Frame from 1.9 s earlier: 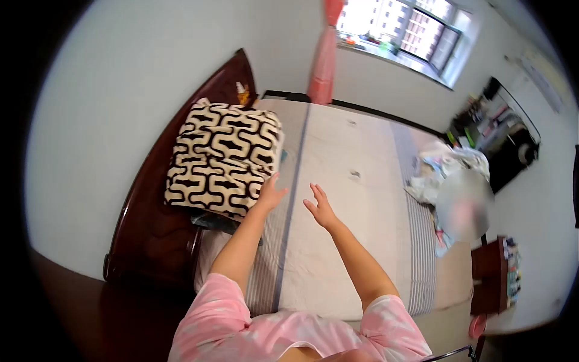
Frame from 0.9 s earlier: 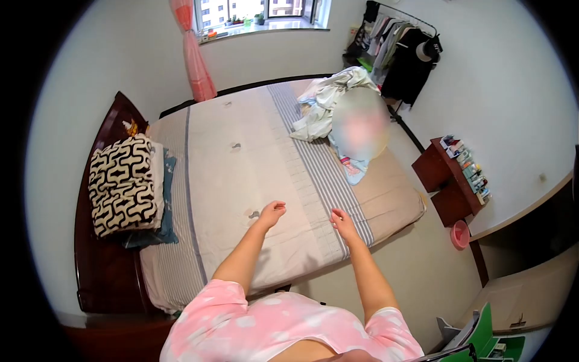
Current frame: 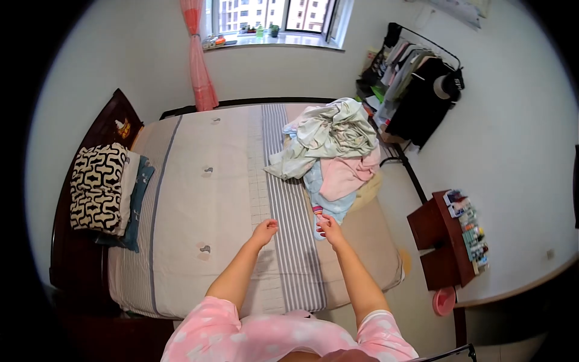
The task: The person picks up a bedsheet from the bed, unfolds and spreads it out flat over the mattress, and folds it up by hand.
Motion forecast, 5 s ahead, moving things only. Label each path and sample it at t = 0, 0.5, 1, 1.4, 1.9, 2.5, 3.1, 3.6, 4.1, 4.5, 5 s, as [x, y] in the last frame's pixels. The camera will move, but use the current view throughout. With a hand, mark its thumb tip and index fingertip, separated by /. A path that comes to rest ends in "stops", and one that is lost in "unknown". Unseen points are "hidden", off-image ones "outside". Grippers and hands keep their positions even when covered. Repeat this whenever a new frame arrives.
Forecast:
pale green floral bedsheet: [329, 136] [329, 136] [320, 140] [324, 139] [305, 181] [277, 206] [220, 232] [239, 237] [258, 240] [256, 244] [232, 239]
left hand: [277, 228]/[277, 222] [306, 196]/[304, 191] [301, 190]/[299, 186] [297, 182]/[291, 181] [298, 192]/[291, 186] [250, 214]/[253, 197] [110, 243]/[103, 230] [137, 228]/[137, 216] [209, 263]/[203, 234] [204, 272]/[204, 259] [166, 247]/[170, 244]
right hand: [320, 221]/[321, 216] [326, 172]/[329, 166] [332, 121]/[337, 118] [326, 142]/[324, 138] [312, 212]/[305, 206] [289, 238]/[289, 214] [302, 210]/[296, 209] [280, 230]/[285, 214] [228, 252]/[231, 233] [222, 250]/[221, 246] [213, 258]/[220, 229]

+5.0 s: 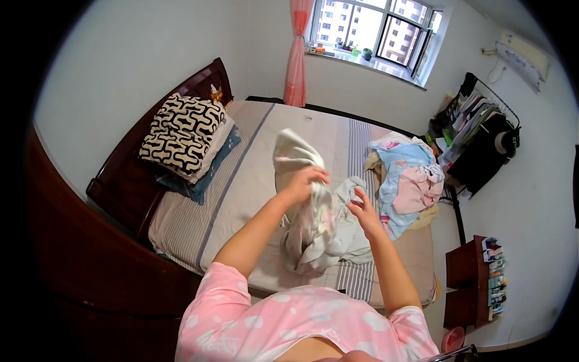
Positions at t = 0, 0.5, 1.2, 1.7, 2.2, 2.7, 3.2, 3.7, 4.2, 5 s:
pale green floral bedsheet: [317, 217] [338, 235] [365, 221] [367, 229] [368, 230] [365, 225] [368, 231] [370, 222] [369, 223] [340, 238]
left hand: [317, 186]/[325, 183] [331, 198]/[333, 202] [358, 217]/[358, 204] [367, 226]/[359, 216] [378, 204]/[375, 204] [358, 247]/[355, 242] [315, 222]/[313, 216] [378, 252]/[378, 244] [376, 255]/[370, 236] [220, 281]/[221, 274]
right hand: [348, 207]/[356, 190] [353, 210]/[353, 203] [373, 209]/[367, 206] [390, 197]/[387, 195] [372, 219]/[370, 208] [424, 200]/[421, 195] [459, 208]/[459, 204] [411, 219]/[409, 214] [369, 253]/[366, 240] [366, 246]/[363, 243]

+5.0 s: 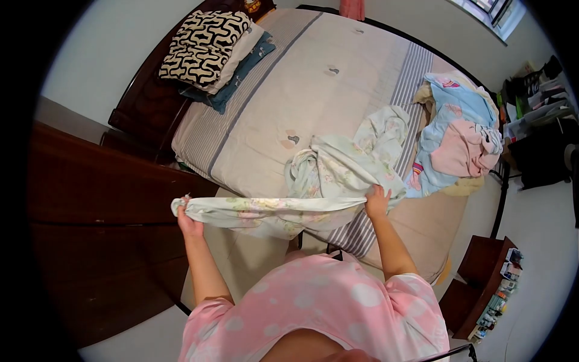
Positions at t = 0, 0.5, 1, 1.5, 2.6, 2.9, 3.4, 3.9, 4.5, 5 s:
pale green floral bedsheet: [330, 181] [337, 173] [300, 188] [326, 186] [402, 208] [403, 208] [409, 207] [399, 209] [404, 192] [403, 202]
left hand: [183, 205]/[185, 197] [282, 206]/[285, 194] [167, 194]/[168, 184] [225, 144]/[227, 139] [448, 170]/[449, 166] [449, 148]/[449, 145] [369, 182]/[368, 174] [419, 166]/[417, 157] [334, 182]/[330, 171] [393, 137]/[395, 134]
right hand: [369, 198]/[367, 194] [292, 194]/[287, 182] [324, 219]/[321, 211] [420, 239]/[422, 240] [433, 179]/[458, 159] [422, 164]/[433, 148] [480, 171]/[475, 171] [399, 174]/[407, 156] [491, 161]/[493, 153] [435, 168]/[447, 143]

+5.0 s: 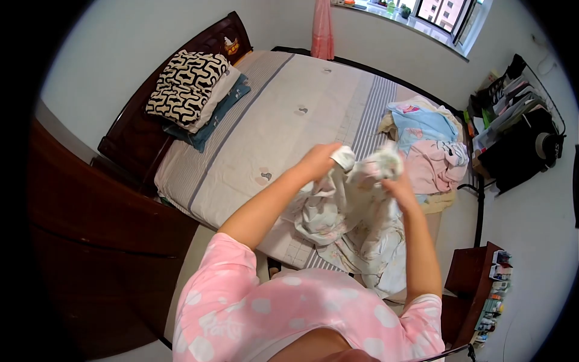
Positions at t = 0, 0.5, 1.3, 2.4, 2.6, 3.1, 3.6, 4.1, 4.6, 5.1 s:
pale green floral bedsheet: [357, 213] [352, 223] [330, 210] [343, 230] [338, 230] [348, 254] [372, 235] [330, 224] [288, 205] [245, 204]
left hand: [340, 156]/[342, 154] [330, 208]/[328, 200] [256, 191]/[258, 186] [307, 228]/[311, 219] [265, 216]/[266, 208] [262, 222]/[261, 216] [330, 245]/[335, 215] [306, 189]/[309, 175] [187, 200]/[187, 195] [165, 226]/[165, 223]
right hand: [383, 179]/[394, 156] [368, 190]/[366, 178] [389, 158]/[388, 152] [383, 212]/[384, 204] [419, 219]/[418, 213] [474, 233]/[472, 223] [466, 192]/[458, 177] [342, 181]/[346, 163] [346, 143]/[350, 137] [275, 120]/[274, 114]

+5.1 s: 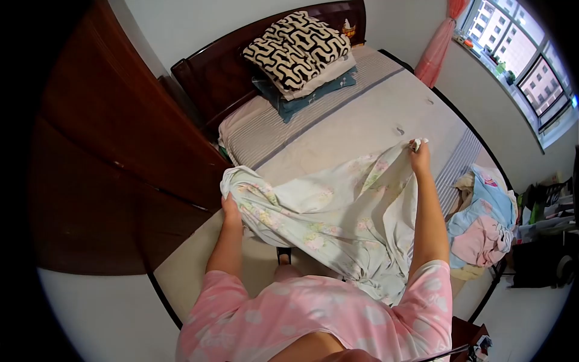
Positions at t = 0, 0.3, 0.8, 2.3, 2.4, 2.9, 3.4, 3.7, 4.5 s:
pale green floral bedsheet: [344, 215] [306, 180] [294, 158] [313, 204] [316, 206] [321, 219] [330, 184] [350, 158] [328, 187]
left hand: [229, 190]/[229, 187] [219, 168]/[220, 166] [223, 159]/[221, 157] [234, 187]/[232, 187] [233, 186]/[232, 187] [228, 178]/[230, 179] [279, 75]/[287, 71] [318, 74]/[319, 74] [294, 153]/[302, 149]
right hand: [411, 149]/[412, 143] [375, 106]/[377, 96] [353, 106]/[355, 97] [362, 218]/[365, 216] [361, 226]/[366, 226] [364, 260]/[370, 261] [395, 174]/[394, 168] [387, 136]/[385, 129] [327, 150]/[326, 145]

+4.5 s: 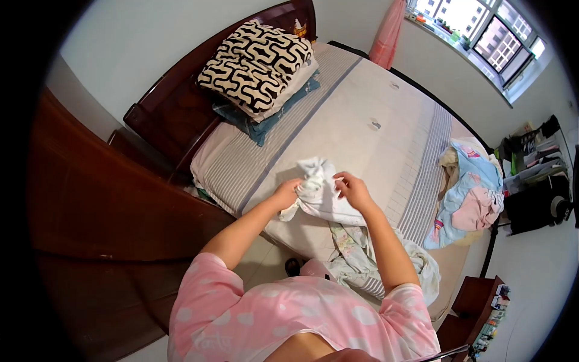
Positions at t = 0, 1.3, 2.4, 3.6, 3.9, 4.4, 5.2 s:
pale green floral bedsheet: [348, 222] [317, 207] [288, 177] [299, 172] [303, 169] [289, 157] [293, 158]
left hand: [300, 194]/[308, 188] [214, 216]/[215, 209] [254, 193]/[243, 187] [255, 171]/[251, 167] [259, 169]/[257, 167] [245, 159]/[243, 161] [296, 177]/[292, 161]
right hand: [339, 185]/[335, 180] [395, 132]/[397, 134] [303, 155]/[309, 147] [335, 144]/[339, 146] [337, 135]/[341, 135] [316, 111]/[317, 108] [343, 152]/[346, 153]

